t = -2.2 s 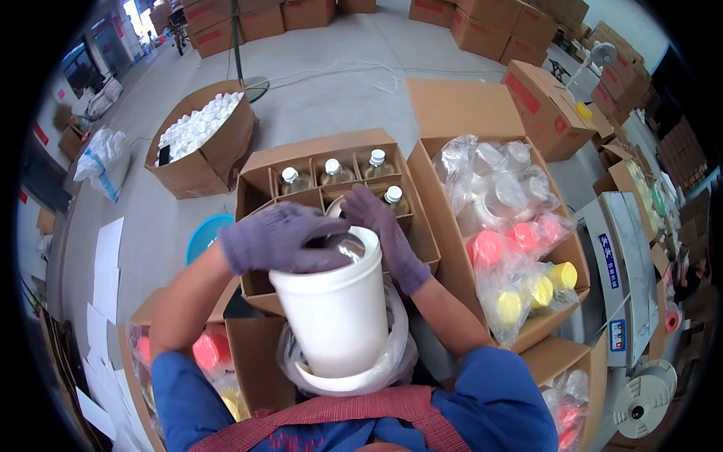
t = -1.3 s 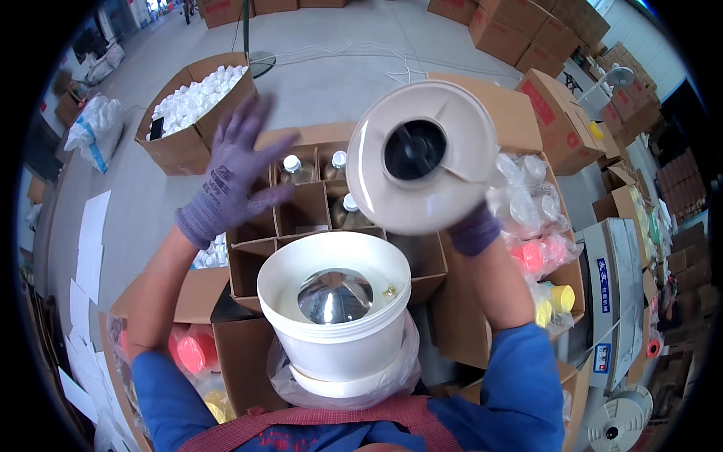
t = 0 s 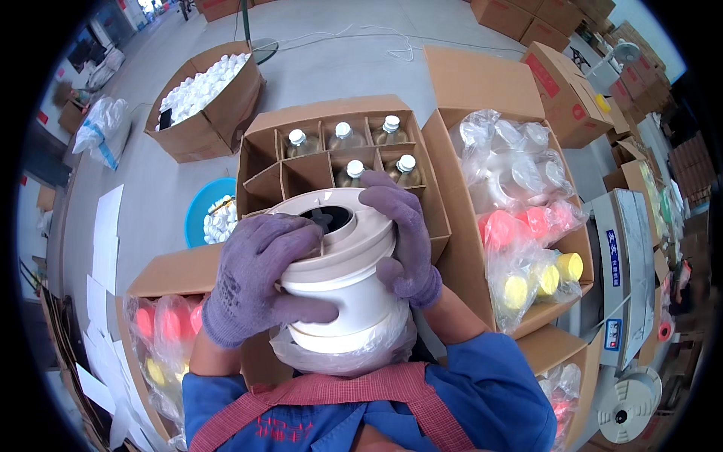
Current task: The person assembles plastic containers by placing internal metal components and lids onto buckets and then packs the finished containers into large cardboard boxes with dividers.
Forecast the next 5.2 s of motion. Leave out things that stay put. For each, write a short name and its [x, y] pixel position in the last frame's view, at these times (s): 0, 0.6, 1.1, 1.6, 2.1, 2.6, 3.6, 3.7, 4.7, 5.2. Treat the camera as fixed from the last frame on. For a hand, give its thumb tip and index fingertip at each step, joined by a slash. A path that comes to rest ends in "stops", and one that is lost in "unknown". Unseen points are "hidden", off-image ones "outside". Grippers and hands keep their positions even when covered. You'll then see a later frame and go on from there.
white plastic container body: [348, 307] [348, 300] [353, 318] [337, 307] [348, 318] [379, 367] [346, 286] [355, 285] [476, 195] [463, 206]
beige lid with black center: [330, 226] [336, 223] [337, 246] [320, 243] [355, 230] [446, 331] [265, 225] [273, 222] hidden hidden
clear plastic bag: [345, 356] [347, 348] [357, 356] [347, 353] [350, 350] [360, 384] [396, 325] [405, 323] [470, 205] [460, 235]
left hand: [334, 303]/[311, 248] [318, 260]/[318, 241] [262, 226]/[300, 244] [289, 256]/[298, 254] [349, 260]/[337, 239] [400, 340]/[392, 333] [245, 186]/[261, 184] [252, 179]/[269, 178] [497, 180]/[508, 161] [473, 215]/[485, 205]
right hand: [370, 274]/[370, 192] [397, 202]/[364, 208] [409, 197]/[377, 229] [339, 279]/[351, 237] [413, 194]/[374, 203] [424, 294]/[401, 264] [398, 322]/[397, 292] [399, 319]/[398, 289] [448, 213]/[452, 202] [476, 197]/[484, 176]

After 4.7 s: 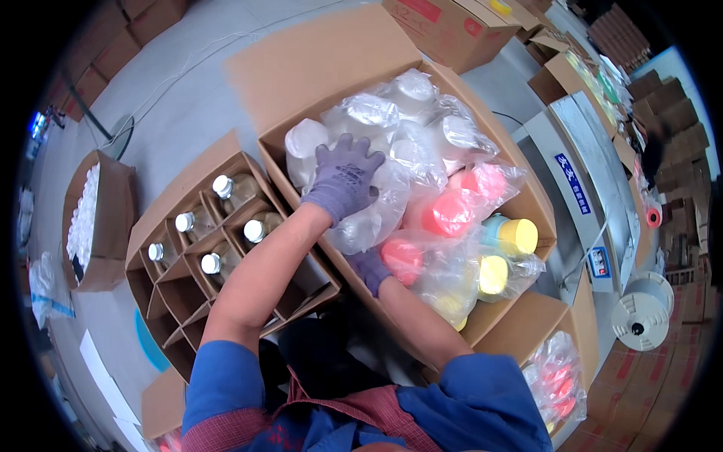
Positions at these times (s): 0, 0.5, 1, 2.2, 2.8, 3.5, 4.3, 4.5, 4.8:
white plastic container body: [359, 212] [347, 238] [352, 228] [361, 207] stops
clear plastic bag: [359, 226] [359, 270] [356, 275] [368, 227] stops
white plastic container body: hidden hidden hidden [167, 323] [280, 388] [253, 402] [245, 385] [245, 385] [238, 405]
beige lid with black center: hidden hidden hidden hidden outside [139, 443] [216, 232] [244, 241] [167, 418]
shiny silver flask liner: [220, 264] [220, 264] [220, 264] [220, 264] [220, 264] [220, 264] [220, 264] [224, 267] [105, 419]
clear plastic bag: hidden hidden hidden [158, 383] [326, 411] stops
left hand: [370, 194]/[377, 157] [361, 248]/[374, 222] [368, 186]/[362, 172] [203, 412]/[181, 393] [235, 443]/[223, 420] [151, 400]/[140, 355] [209, 242]/[201, 229] [234, 256]/[221, 238] [139, 403]/[119, 406]
right hand: [332, 256]/[335, 234] [351, 231]/[353, 194] [341, 248]/[346, 205] [296, 253]/[232, 243] [200, 392]/[220, 370] [183, 412]/[191, 390] [295, 181]/[270, 172] [314, 206]/[299, 200] [183, 276]/[180, 241]

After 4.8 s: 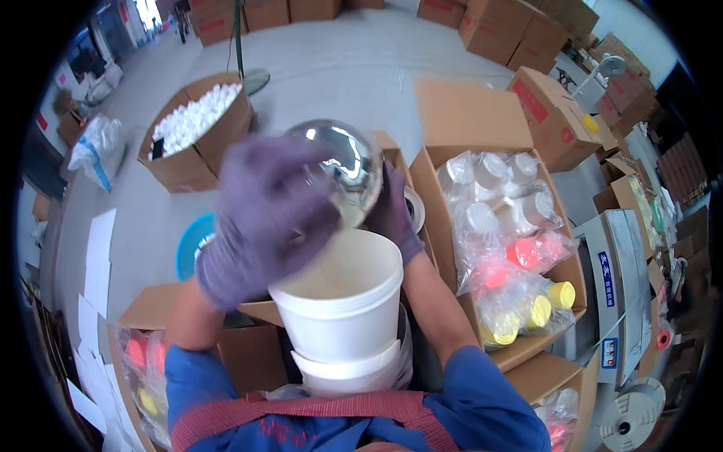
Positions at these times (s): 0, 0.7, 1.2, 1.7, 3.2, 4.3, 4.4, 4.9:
white plastic container body: [341, 311] [328, 326] [329, 319] [329, 319] [319, 333] [333, 345] [335, 346] [349, 343]
beige lid with black center: [411, 210] [411, 210] [360, 148] [326, 154] [277, 248] [269, 335] [268, 344] [316, 290]
shiny silver flask liner: [333, 172] [332, 268] [319, 281] [319, 281] hidden hidden hidden hidden
clear plastic bag: [378, 382] [378, 382] [378, 382] [378, 382] [362, 386] [349, 388] [350, 385] [377, 388]
left hand: [322, 216]/[323, 192] [322, 288]/[320, 253] [356, 209]/[381, 180] [309, 225]/[330, 171] [233, 207]/[271, 226] [278, 292]/[288, 287] [272, 288]/[288, 282] [253, 236]/[277, 276]
right hand: [375, 182]/[366, 166] [371, 221]/[351, 195] [397, 151]/[374, 135] [379, 171]/[357, 143] [330, 274]/[319, 255] [318, 324]/[320, 289] [322, 318]/[327, 285] [369, 234]/[357, 258]

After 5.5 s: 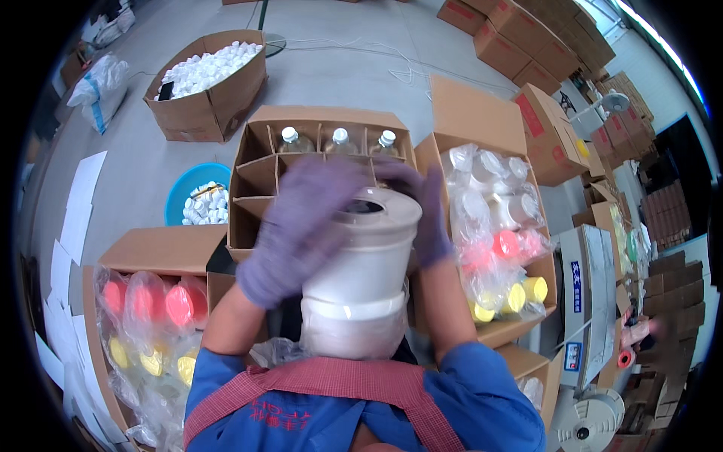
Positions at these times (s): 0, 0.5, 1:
white plastic container body: [356, 285] [348, 294] [329, 348]
beige lid with black center: [364, 210] [353, 218] [321, 255]
clear plastic bag: [345, 339] [337, 361] [322, 378]
left hand: [362, 240]/[367, 208] [326, 221]/[336, 212] [255, 234]/[276, 201]
right hand: [422, 171]/[380, 185] [408, 197]/[376, 200] [387, 271]/[369, 235]

